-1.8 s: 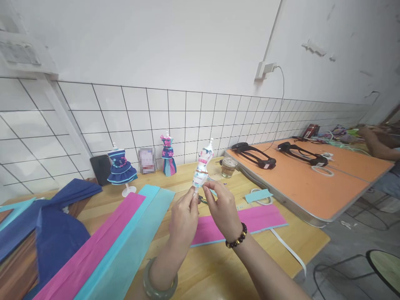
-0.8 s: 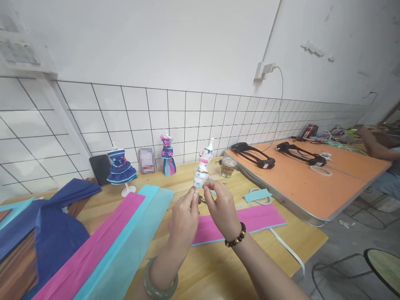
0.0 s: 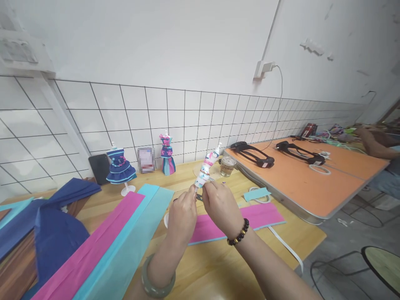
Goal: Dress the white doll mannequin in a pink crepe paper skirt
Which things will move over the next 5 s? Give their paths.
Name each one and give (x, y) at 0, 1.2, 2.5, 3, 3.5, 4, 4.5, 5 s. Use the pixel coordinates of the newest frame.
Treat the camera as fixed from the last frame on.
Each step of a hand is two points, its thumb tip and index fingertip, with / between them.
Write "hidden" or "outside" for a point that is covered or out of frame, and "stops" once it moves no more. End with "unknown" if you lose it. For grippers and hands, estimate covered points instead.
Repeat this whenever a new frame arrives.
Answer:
left hand: (193, 195)/(198, 191) (196, 195)/(202, 198) (195, 196)/(200, 198) (198, 196)/(203, 202) (197, 196)/(202, 201) (203, 196)/(205, 202) (199, 194)/(202, 195) (196, 194)/(200, 193)
right hand: (208, 189)/(204, 197) (207, 190)/(206, 197) (207, 189)/(207, 197) (210, 189)/(210, 198) (207, 190)/(207, 198) (212, 189)/(210, 200) (212, 188)/(210, 187) (207, 192)/(206, 191)

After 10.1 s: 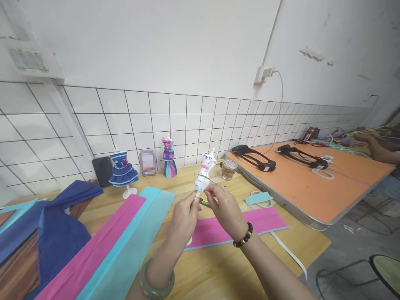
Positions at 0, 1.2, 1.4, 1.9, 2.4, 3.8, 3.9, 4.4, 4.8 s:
right hand: (209, 192)/(205, 194) (208, 192)/(205, 193) (207, 192)/(204, 193) (209, 192)/(206, 194) (209, 193)/(207, 197) (212, 194)/(210, 201) stops

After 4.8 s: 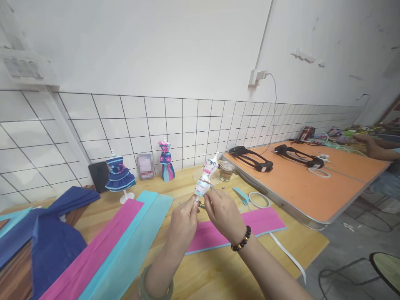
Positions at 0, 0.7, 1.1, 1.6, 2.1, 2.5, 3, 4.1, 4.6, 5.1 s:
right hand: (207, 197)/(206, 205) (208, 198)/(207, 206) (213, 196)/(210, 206) (212, 196)/(208, 190) (206, 201)/(204, 196) stops

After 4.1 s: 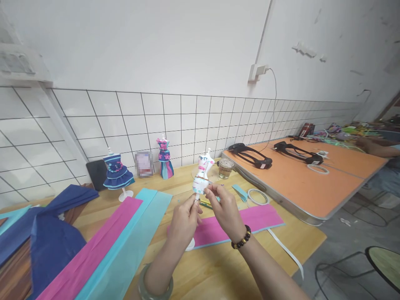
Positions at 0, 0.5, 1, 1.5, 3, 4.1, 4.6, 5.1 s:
left hand: (199, 201)/(203, 209) (197, 200)/(202, 207) (196, 200)/(201, 202) (195, 200)/(201, 204) (193, 200)/(198, 198) (192, 199)/(196, 197) (188, 201)/(193, 193) (196, 199)/(202, 205)
right hand: (208, 190)/(206, 193) (207, 191)/(205, 193) (206, 191)/(204, 195) (205, 191)/(202, 200) (203, 189)/(200, 199) (201, 189)/(199, 198) (201, 191)/(202, 203) (206, 193)/(207, 203)

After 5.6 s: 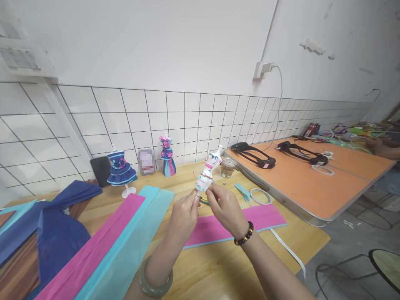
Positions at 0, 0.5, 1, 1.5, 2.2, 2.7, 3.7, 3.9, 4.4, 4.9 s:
white doll mannequin on a stand: (203, 182) (202, 181) (203, 181) (204, 180) (204, 181) (203, 180) (206, 182) (207, 182) (202, 183) (195, 180)
left hand: (198, 198)/(204, 200) (203, 197)/(206, 201) (197, 199)/(203, 197) (200, 198)/(205, 202) (201, 198)/(205, 202) (201, 197)/(205, 201) (207, 199)/(212, 201) (208, 200)/(211, 204) (202, 194)/(205, 199) (197, 192)/(198, 198)

